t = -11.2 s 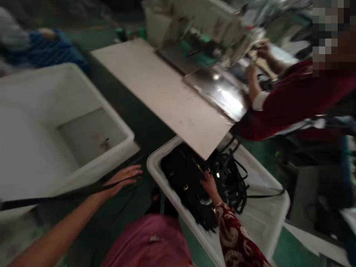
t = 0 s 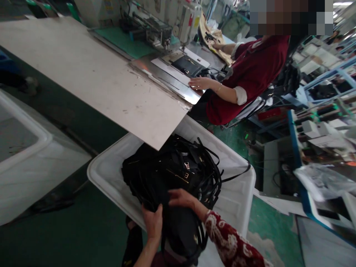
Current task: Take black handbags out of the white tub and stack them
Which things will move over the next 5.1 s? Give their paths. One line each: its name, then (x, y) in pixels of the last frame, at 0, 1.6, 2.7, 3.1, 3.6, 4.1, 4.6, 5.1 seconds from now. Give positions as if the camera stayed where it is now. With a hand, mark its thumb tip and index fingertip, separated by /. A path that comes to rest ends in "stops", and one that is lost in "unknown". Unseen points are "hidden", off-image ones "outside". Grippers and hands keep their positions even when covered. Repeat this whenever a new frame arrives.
bunch of black handbags: (175, 222) hidden (153, 217) (151, 200) (157, 193) (159, 196) (162, 194) (150, 198)
right hand: (173, 200)/(172, 189) (176, 171)/(174, 170) (144, 210)/(145, 193) (164, 188)/(157, 179) (174, 183)/(172, 186) (176, 187)/(173, 187) (173, 196)/(173, 184) (174, 205)/(166, 194)

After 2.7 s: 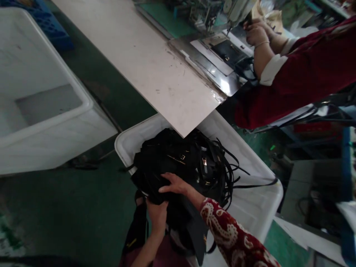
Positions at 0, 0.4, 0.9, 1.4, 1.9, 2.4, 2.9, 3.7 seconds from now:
bunch of black handbags: (167, 202) (168, 185) (176, 180) (177, 183) (180, 182) (167, 183) (39, 173) outside
left hand: (168, 197)/(155, 192) (173, 195)/(166, 185) (178, 189)/(171, 181) (175, 187)/(174, 184) (176, 186)/(174, 182) (176, 198)/(172, 192) (29, 214)/(39, 186) outside
right hand: (161, 192)/(163, 177) (183, 177)/(177, 166) (194, 175)/(191, 177) (197, 179)/(192, 178) (192, 188)/(192, 176) (190, 197)/(183, 183) (113, 197)/(92, 175) outside

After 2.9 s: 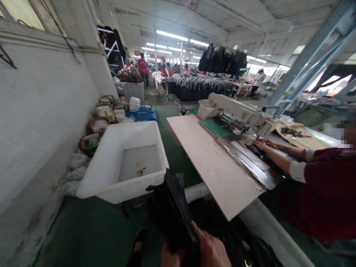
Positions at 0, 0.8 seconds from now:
bunch of black handbags: (171, 211) (127, 137)
left hand: (179, 234)/(176, 220) (120, 155)/(119, 155)
right hand: (202, 247)/(190, 224) (131, 155)/(131, 150)

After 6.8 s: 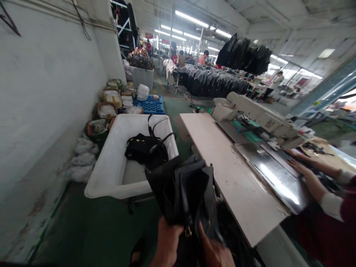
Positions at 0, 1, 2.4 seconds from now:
bunch of black handbags: (184, 197) (154, 159) hidden
left hand: (185, 226)/(183, 218) (160, 179)/(162, 174) outside
right hand: (207, 254)/(197, 225) (164, 199)/(162, 194) outside

